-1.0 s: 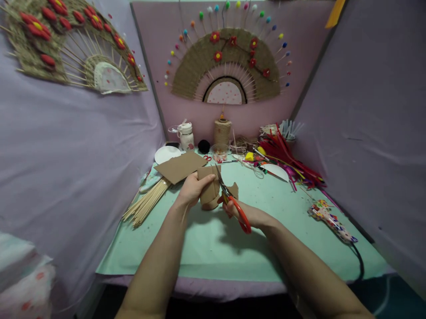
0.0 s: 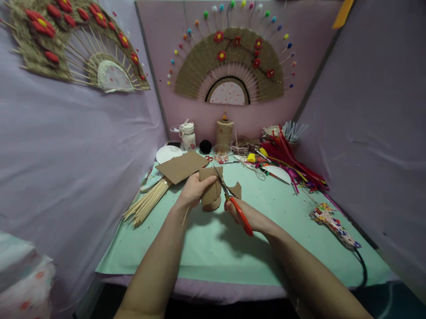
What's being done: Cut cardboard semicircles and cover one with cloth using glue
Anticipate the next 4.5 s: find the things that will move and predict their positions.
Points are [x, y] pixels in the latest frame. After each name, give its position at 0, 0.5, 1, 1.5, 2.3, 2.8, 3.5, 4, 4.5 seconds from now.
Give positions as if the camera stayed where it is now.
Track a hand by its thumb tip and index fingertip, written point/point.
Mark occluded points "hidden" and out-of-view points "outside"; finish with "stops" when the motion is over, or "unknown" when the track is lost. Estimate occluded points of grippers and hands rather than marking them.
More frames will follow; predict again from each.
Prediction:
brown cardboard semicircle: [210, 183] [209, 183] [214, 191] [211, 188] [214, 192] [210, 192] [211, 195] stops
curved cardboard scrap: [236, 191] [235, 186] [237, 192] [236, 188] [236, 189] [239, 190] [237, 193] [231, 196] [224, 196]
left hand: [219, 176]/[216, 176] [215, 174]/[214, 176] [222, 184]/[221, 184] [218, 179]/[217, 180] [223, 184]/[221, 187] [219, 181]/[217, 185] [221, 187]/[220, 190] [219, 187]/[219, 190] [217, 184]/[215, 189]
right hand: [225, 201]/[228, 213] [222, 199]/[232, 209] [228, 207]/[231, 215] [223, 198]/[234, 208] [227, 210]/[231, 213] [226, 203]/[237, 208] [229, 214]/[234, 215] [229, 207]/[234, 216] [229, 206]/[242, 212]

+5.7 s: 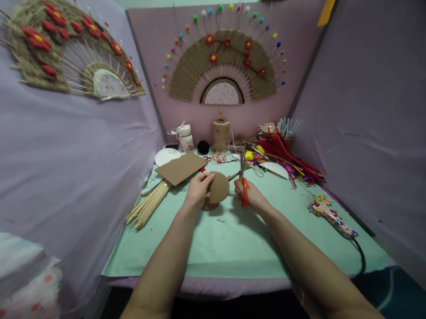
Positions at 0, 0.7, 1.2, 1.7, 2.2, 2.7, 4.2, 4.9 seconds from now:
red and yellow handled scissors: [243, 180] [245, 177] [233, 187] [232, 188] [232, 187] [230, 188] [231, 192] [234, 189]
brown cardboard semicircle: [218, 188] [222, 182] [216, 184] [214, 184] [214, 185] [209, 182] stops
curved cardboard scrap: [235, 175] [254, 180] stops
right hand: [231, 180]/[237, 189] [227, 185]/[234, 185] [224, 195]/[230, 189] [223, 199]/[232, 189] [226, 194]/[237, 194] [223, 201]/[229, 192] [222, 200]/[234, 200] [226, 193]/[233, 200]

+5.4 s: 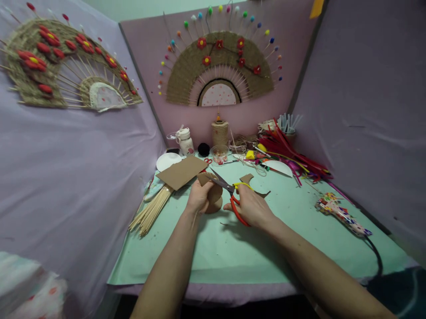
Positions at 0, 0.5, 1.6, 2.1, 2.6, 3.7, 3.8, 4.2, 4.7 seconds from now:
right hand: [225, 202]/[236, 196] [225, 200]/[239, 198] [227, 202]/[234, 195] [227, 202]/[237, 197] [227, 200]/[239, 199] [227, 201]/[238, 199] [228, 199]/[239, 198] [231, 194]/[242, 200] [230, 202]/[235, 194]

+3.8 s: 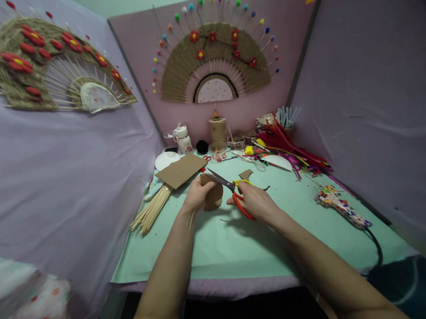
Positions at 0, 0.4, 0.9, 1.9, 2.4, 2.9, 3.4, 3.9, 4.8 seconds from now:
red and yellow handled scissors: [232, 187] [236, 186] [233, 186] [235, 189] [239, 185] [235, 186] [235, 188] [243, 179] [238, 179]
left hand: [219, 181]/[217, 179] [219, 180]/[216, 179] [215, 178]/[213, 176] [218, 181]/[217, 180] [217, 179]/[216, 180] [218, 180]/[219, 182] [219, 181]/[220, 181] [219, 179]/[218, 179] [206, 174]/[206, 172]
right hand: [226, 196]/[238, 195] [230, 191]/[242, 196] [229, 199]/[233, 191] [228, 196]/[240, 198] [233, 192]/[241, 197] [230, 199]/[238, 192] [231, 195]/[243, 195] [235, 185]/[245, 192] [224, 192]/[236, 192]

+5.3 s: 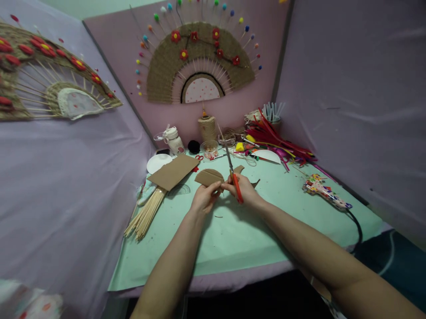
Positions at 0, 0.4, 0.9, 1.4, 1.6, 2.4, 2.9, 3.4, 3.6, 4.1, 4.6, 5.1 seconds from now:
red and yellow handled scissors: [233, 174] [228, 179] [222, 183] [223, 184] stops
brown cardboard semicircle: [209, 178] [200, 176] stops
left hand: [221, 181]/[218, 178] [208, 176]/[204, 174] [206, 174]/[201, 173] [207, 174]/[202, 172] [207, 174]/[203, 172] [210, 176]/[205, 173] [210, 175]/[206, 173] [208, 174]/[204, 171] stops
right hand: [219, 184]/[229, 183] [218, 186]/[228, 189] [215, 197]/[225, 188] [217, 191]/[228, 190] [218, 190]/[229, 190] [217, 189]/[229, 188] [220, 186]/[232, 189] [218, 191]/[228, 189] stops

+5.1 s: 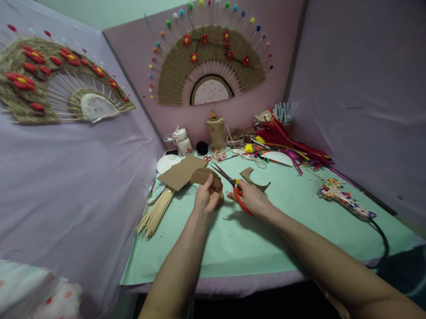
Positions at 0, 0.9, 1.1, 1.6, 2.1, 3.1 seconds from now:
red and yellow handled scissors: [234, 184] [234, 185] [234, 185] [237, 182] [249, 171] [252, 169]
brown cardboard semicircle: [206, 177] [209, 178] [209, 178] [210, 178] [220, 178] [226, 175]
left hand: [214, 174]/[210, 173] [218, 176]/[214, 174] [218, 176]/[214, 174] [218, 175]/[215, 173] [222, 175]/[227, 174] [223, 177]/[220, 173]
right hand: [226, 192]/[237, 192] [227, 191]/[240, 190] [228, 190]/[240, 191] [229, 186]/[240, 195] [231, 182]/[241, 181] [235, 179]/[244, 178]

